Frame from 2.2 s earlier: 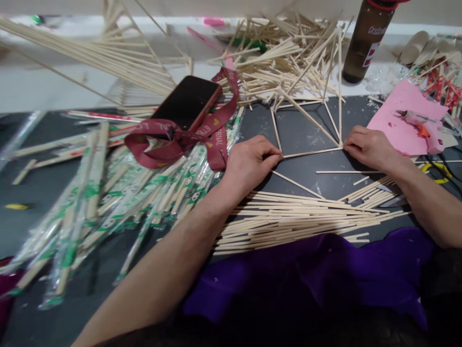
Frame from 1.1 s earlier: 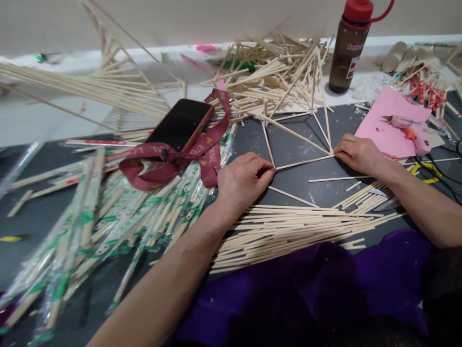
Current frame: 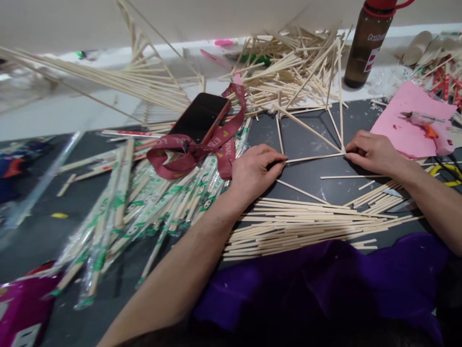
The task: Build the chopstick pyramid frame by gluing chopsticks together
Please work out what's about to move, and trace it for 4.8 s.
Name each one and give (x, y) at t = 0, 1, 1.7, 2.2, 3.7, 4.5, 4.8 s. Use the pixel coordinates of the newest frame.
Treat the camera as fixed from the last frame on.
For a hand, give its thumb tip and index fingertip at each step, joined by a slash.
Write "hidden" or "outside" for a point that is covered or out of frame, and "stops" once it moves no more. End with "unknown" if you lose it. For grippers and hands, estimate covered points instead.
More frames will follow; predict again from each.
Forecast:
left hand: (282, 161)/(286, 160) (289, 167)/(287, 167) (274, 158)/(278, 159) (286, 159)/(287, 161) (285, 165)/(284, 171) (296, 171)/(288, 169) (300, 197)/(294, 189)
right hand: (347, 155)/(346, 154) (346, 153)/(345, 153) (347, 153)/(346, 154) (347, 153)/(346, 153) (347, 158)/(346, 160) (402, 145)/(398, 151) (380, 170)/(374, 173)

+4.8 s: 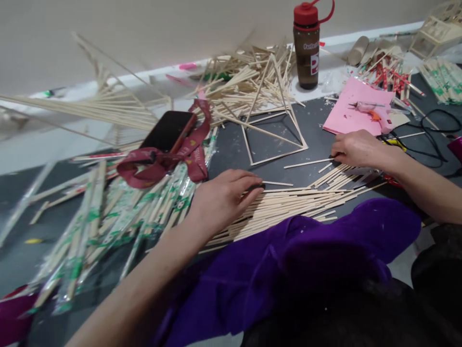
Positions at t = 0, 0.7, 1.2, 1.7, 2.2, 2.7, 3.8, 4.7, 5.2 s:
bare wooden chopstick: hidden hidden hidden hidden hidden (279, 191) (280, 190) (292, 187) (260, 207)
left hand: (262, 188)/(261, 184) (260, 207)/(264, 196) (260, 229)/(267, 219) (255, 240)/(265, 231) (245, 237)/(264, 229) (244, 208)/(255, 199) (256, 199)/(263, 192) (278, 201)/(277, 213) (267, 205)/(268, 201)
right hand: (338, 155)/(336, 159) (339, 152)/(338, 153) (306, 182)/(312, 185) (305, 180)/(310, 182) (311, 172)/(313, 177) (325, 187)/(327, 194) (305, 185)/(309, 190) (308, 171)/(305, 175) (303, 177)/(296, 175)

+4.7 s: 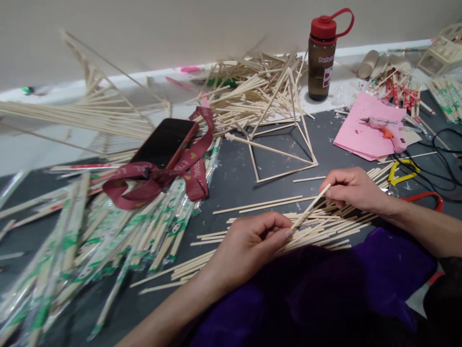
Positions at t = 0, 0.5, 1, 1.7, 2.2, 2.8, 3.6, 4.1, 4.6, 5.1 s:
bare wooden chopstick: (307, 212) (274, 238) (259, 219) (238, 204) (238, 204) (323, 208) (334, 176) (337, 176) (348, 100) (333, 75)
left hand: (293, 229)/(290, 240) (284, 238)/(283, 230) (271, 225)/(278, 211) (250, 205)/(250, 202) (246, 206)/(256, 198) (316, 230)/(324, 229) (305, 214)/(303, 222) (302, 200)/(300, 216) (290, 192)/(289, 200) (294, 201)/(297, 206)
right hand: (324, 194)/(320, 197) (322, 203)/(312, 199) (315, 214)/(317, 212) (315, 213)/(311, 213) (316, 211)/(311, 212) (331, 201)/(322, 203) (366, 139)/(369, 135) (369, 146)/(363, 145) (386, 40)/(382, 69) (339, 52)/(340, 42)

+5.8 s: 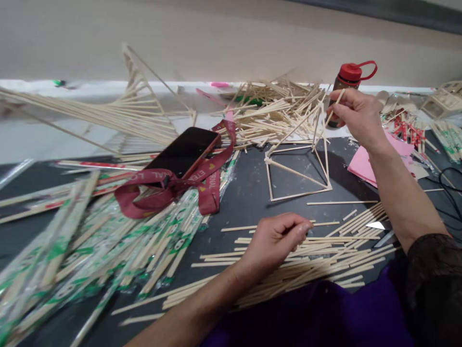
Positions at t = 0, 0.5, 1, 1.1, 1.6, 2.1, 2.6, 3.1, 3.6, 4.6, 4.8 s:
bare wooden chopstick: (328, 120) (352, 110) (385, 181) (376, 192) (355, 201) (306, 216) (335, 313) hidden hidden hidden hidden
bare wooden chopstick: hidden hidden hidden hidden hidden hidden hidden (335, 233) (332, 245) (336, 216) (339, 220)
left hand: (309, 225)/(310, 236) (308, 223)/(309, 227) (313, 227)/(316, 223) (322, 227)/(325, 217) (331, 240)/(329, 239) (279, 249)/(286, 240) (289, 322)/(306, 327) (298, 278)/(304, 266) (304, 260)/(306, 246) (318, 244)/(318, 251) (324, 249)/(323, 255)
right hand: (328, 106)/(328, 100) (367, 86)/(351, 85) (385, 161)/(381, 157) (376, 171)/(374, 171) (368, 194)/(370, 204) (375, 231)/(375, 235) (365, 224)/(367, 229) (361, 224)/(363, 228) (359, 223)/(360, 226) (357, 198)/(352, 198) (360, 200)/(356, 200)

